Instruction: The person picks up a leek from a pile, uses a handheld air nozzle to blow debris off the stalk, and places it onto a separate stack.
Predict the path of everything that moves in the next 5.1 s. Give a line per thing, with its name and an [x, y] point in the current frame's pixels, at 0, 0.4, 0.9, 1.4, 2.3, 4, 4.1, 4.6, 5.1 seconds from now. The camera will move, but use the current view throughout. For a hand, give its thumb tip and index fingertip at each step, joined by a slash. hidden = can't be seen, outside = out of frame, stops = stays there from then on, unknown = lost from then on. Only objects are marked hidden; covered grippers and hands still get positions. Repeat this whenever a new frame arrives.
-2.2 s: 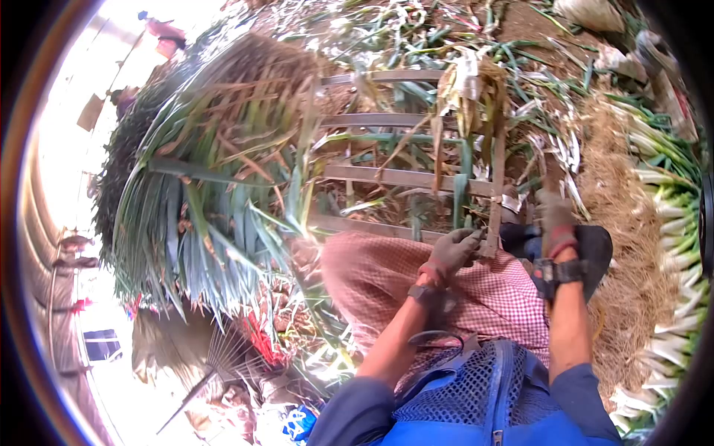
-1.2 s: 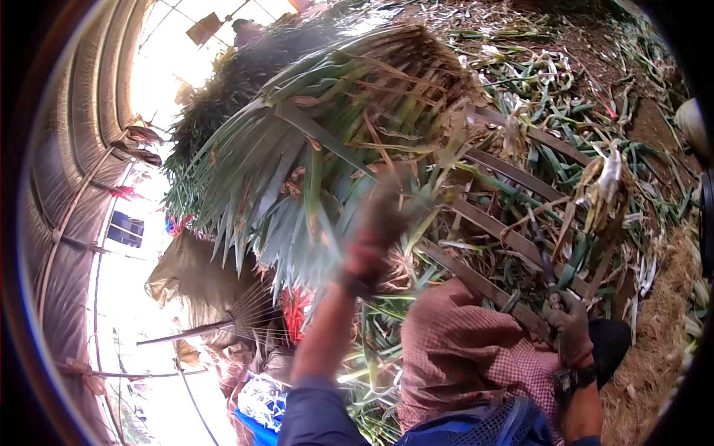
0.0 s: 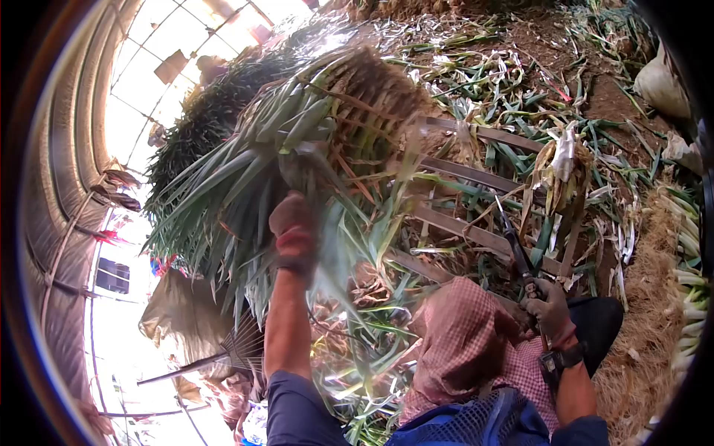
black air nozzle with hose: [515, 245] [523, 253] [539, 260] [522, 285] [518, 278] stops
knife with wooden handle: hidden hidden hidden hidden [551, 349] [498, 340] [497, 337] [632, 307] hidden
bundle of leeks with red tie: [284, 151] [305, 158] [410, 229] [404, 220] [425, 216] [424, 234] [424, 234] [424, 234] [428, 229]
left hand: [305, 203]/[301, 204] [361, 234]/[361, 238] [387, 387]/[379, 384] [292, 302]/[281, 285] [446, 249]/[438, 228] [463, 268]/[462, 267] [459, 263]/[461, 258] [530, 262]/[521, 239] [437, 301]/[420, 266]
right hand: [528, 298]/[525, 286] [532, 300]/[530, 293] [545, 311]/[545, 308] [518, 342]/[519, 335] [556, 353]/[556, 356] [488, 337]/[481, 335] [487, 332]/[482, 332] [641, 341]/[642, 334] [590, 295]/[595, 277]

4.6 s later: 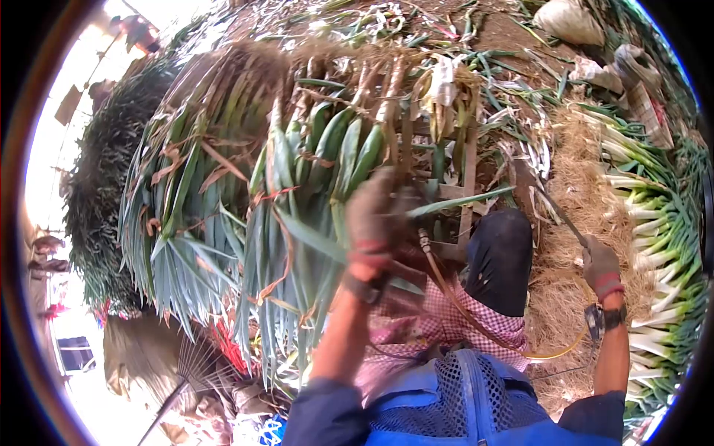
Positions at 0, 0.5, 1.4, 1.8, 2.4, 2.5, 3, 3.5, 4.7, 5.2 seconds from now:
black air nozzle with hose: [414, 215] [414, 215] [482, 218] [436, 226] [459, 190] [455, 194] [429, 132] [432, 131] [448, 188] [439, 184]
bundle of leeks with red tie: [312, 195] [313, 189] [325, 208] [304, 194] stops
leek: hidden hidden hidden hidden [408, 163] [408, 165] [408, 164] [412, 166] [417, 203] [427, 204]
left hand: [409, 189]/[391, 167] [331, 259]/[301, 228] [392, 332]/[371, 296] [433, 195]/[435, 199] [424, 159]/[401, 151] [425, 165]/[403, 153] [425, 166]/[403, 159] [429, 173]/[406, 167] [438, 208]/[411, 202] [443, 227]/[421, 222]
right hand: [585, 249]/[584, 241] [497, 208]/[498, 188] [488, 265]/[484, 269] [463, 284]/[475, 241] [472, 226]/[474, 187] [470, 228]/[472, 190] [438, 153]/[443, 124] [442, 158]/[446, 124] [460, 216]/[463, 172] [456, 209]/[453, 166]

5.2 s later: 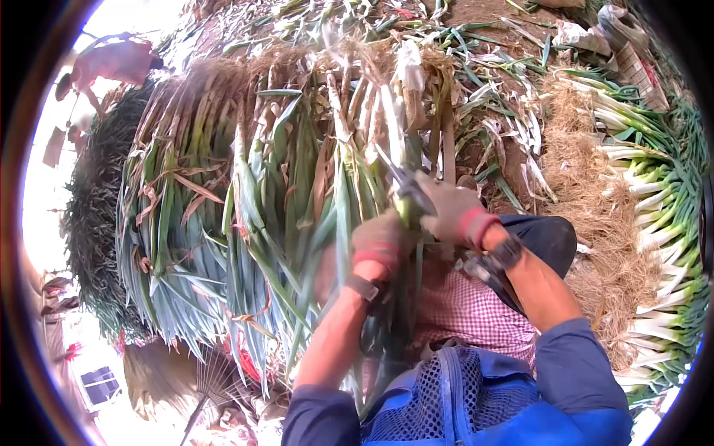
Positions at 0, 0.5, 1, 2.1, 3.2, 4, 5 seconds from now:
black air nozzle with hose: [409, 187] [415, 222] [391, 208] [340, 113] [467, 223] [400, 175] [442, 243]
leek: [403, 206] [450, 261] stops
leek: [346, 156] [346, 166] [346, 169] [338, 152] [438, 214] [457, 248] [457, 248]
leek: hidden hidden hidden hidden [370, 170] [367, 162] [399, 209]
left hand: [419, 233]/[396, 229] [373, 189]/[363, 188] [386, 210]/[382, 207] [352, 167]/[343, 159] [440, 235]/[422, 222] [375, 182]/[357, 174] [387, 202]/[383, 192]
right hand: [429, 214]/[423, 166] [437, 262]/[433, 200] [414, 229]/[395, 179] [358, 127]/[347, 101] [478, 270]/[472, 206] [416, 201]/[409, 154] [457, 286]/[454, 228]

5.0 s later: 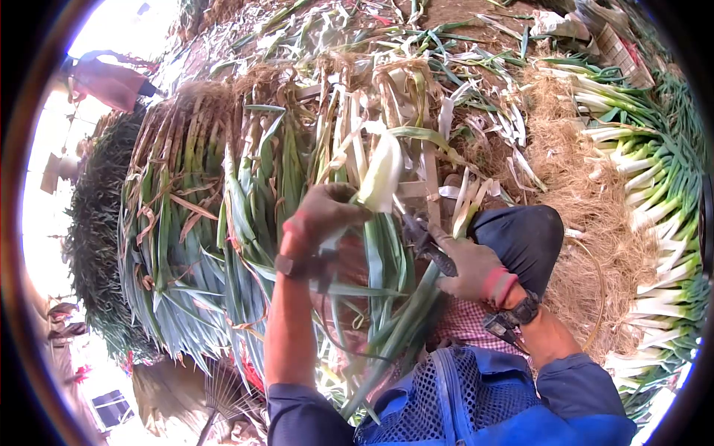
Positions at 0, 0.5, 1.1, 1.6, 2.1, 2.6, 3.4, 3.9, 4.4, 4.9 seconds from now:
black air nozzle with hose: [423, 240] [435, 245] [409, 184] [432, 219] [433, 200] [430, 149] [435, 213] [413, 213] [385, 198] [367, 172]
leek: [374, 210] [371, 206] [348, 185] [316, 140] [342, 210] [344, 228] [380, 246] [391, 279] stops
left hand: [364, 205]/[360, 196] [375, 209]/[359, 206] [351, 214]/[352, 201] [314, 172]/[319, 160] [344, 254]/[338, 223] [353, 268]/[347, 241] [384, 278]/[382, 256] [396, 303]/[394, 286] [350, 220]/[341, 205] [322, 190]/[320, 185]
right hand: [442, 281]/[434, 224] [446, 290]/[446, 230] [415, 225]/[413, 173] [430, 256]/[439, 204] [430, 239]/[444, 191] [422, 147]/[414, 142] [436, 252]/[442, 205] [419, 238]/[429, 191] [393, 231]/[397, 180] [370, 191]/[378, 144]

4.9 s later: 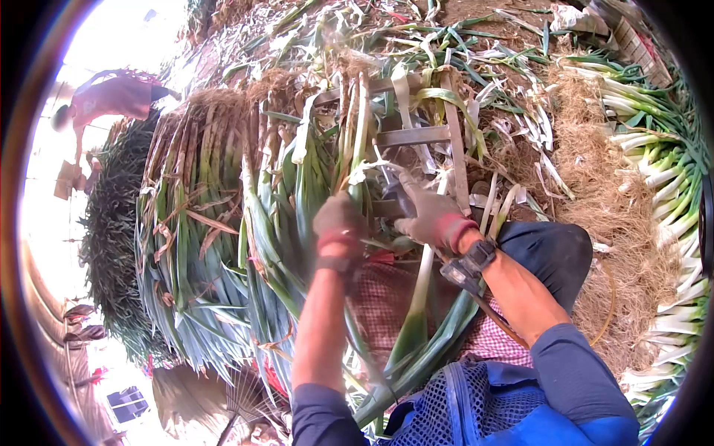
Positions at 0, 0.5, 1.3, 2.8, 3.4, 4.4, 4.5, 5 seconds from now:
black air nozzle with hose: [397, 192] [445, 267] [412, 168] [409, 180] [468, 266] [387, 188] [389, 172] [439, 278]
leek: [356, 184] [389, 238] [386, 214] [384, 222] [370, 216] [404, 231] stops
thin leek: [340, 178] [367, 243] [368, 212] [361, 216] [354, 208] [360, 223] [361, 221] [364, 218]
left hand: [349, 209]/[346, 203] [394, 291]/[375, 273] [397, 253]/[372, 234] [391, 240]/[377, 238] [378, 221]/[370, 227] [373, 231]/[363, 231] [370, 229]/[363, 228] [367, 228]/[365, 227]
right hand: [401, 212]/[408, 160] [454, 311]/[460, 247] [422, 194]/[415, 150] [423, 209]/[419, 166] [475, 312]/[482, 248] [398, 225]/[402, 175] [400, 199]/[398, 157] [449, 325]/[445, 256]

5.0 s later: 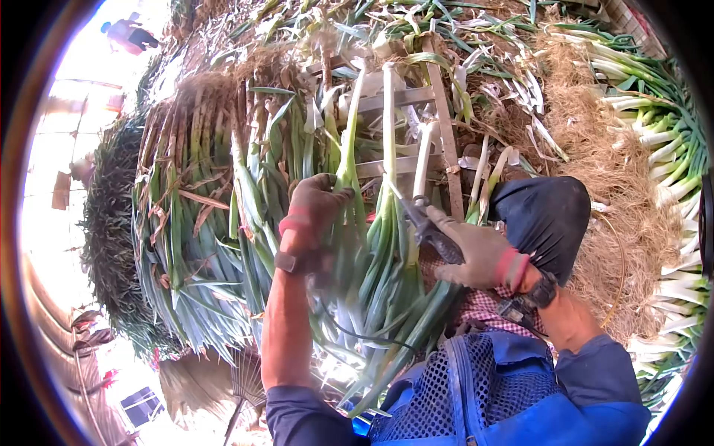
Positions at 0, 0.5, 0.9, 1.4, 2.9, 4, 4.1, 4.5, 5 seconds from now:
black air nozzle with hose: [426, 227] [388, 215] [387, 181] [398, 182] [401, 204] [365, 132] [366, 128] [399, 203] [395, 190]
thin leek: [346, 169] [339, 187] [334, 183] [407, 214] [371, 179] [371, 179] [371, 179] [371, 179] hidden
leek: [330, 132] [330, 132] [330, 132] [330, 132] [326, 145] [341, 188] [339, 190] [364, 208] [394, 211]
left hand: [352, 182]/[350, 183] [345, 203]/[328, 200] [344, 190]/[337, 191] [410, 242]/[400, 236] [341, 175]/[325, 165] [357, 208]/[343, 198] [356, 208]/[345, 200] [378, 243]/[371, 231] [269, 191]/[247, 181]
right hand: [441, 276]/[432, 206] [406, 254]/[397, 191] [400, 217]/[392, 160] [421, 220]/[406, 158] [425, 248]/[411, 178] [377, 158]/[371, 118] [372, 155]/[369, 113] [413, 243]/[399, 175] [411, 229]/[402, 168]

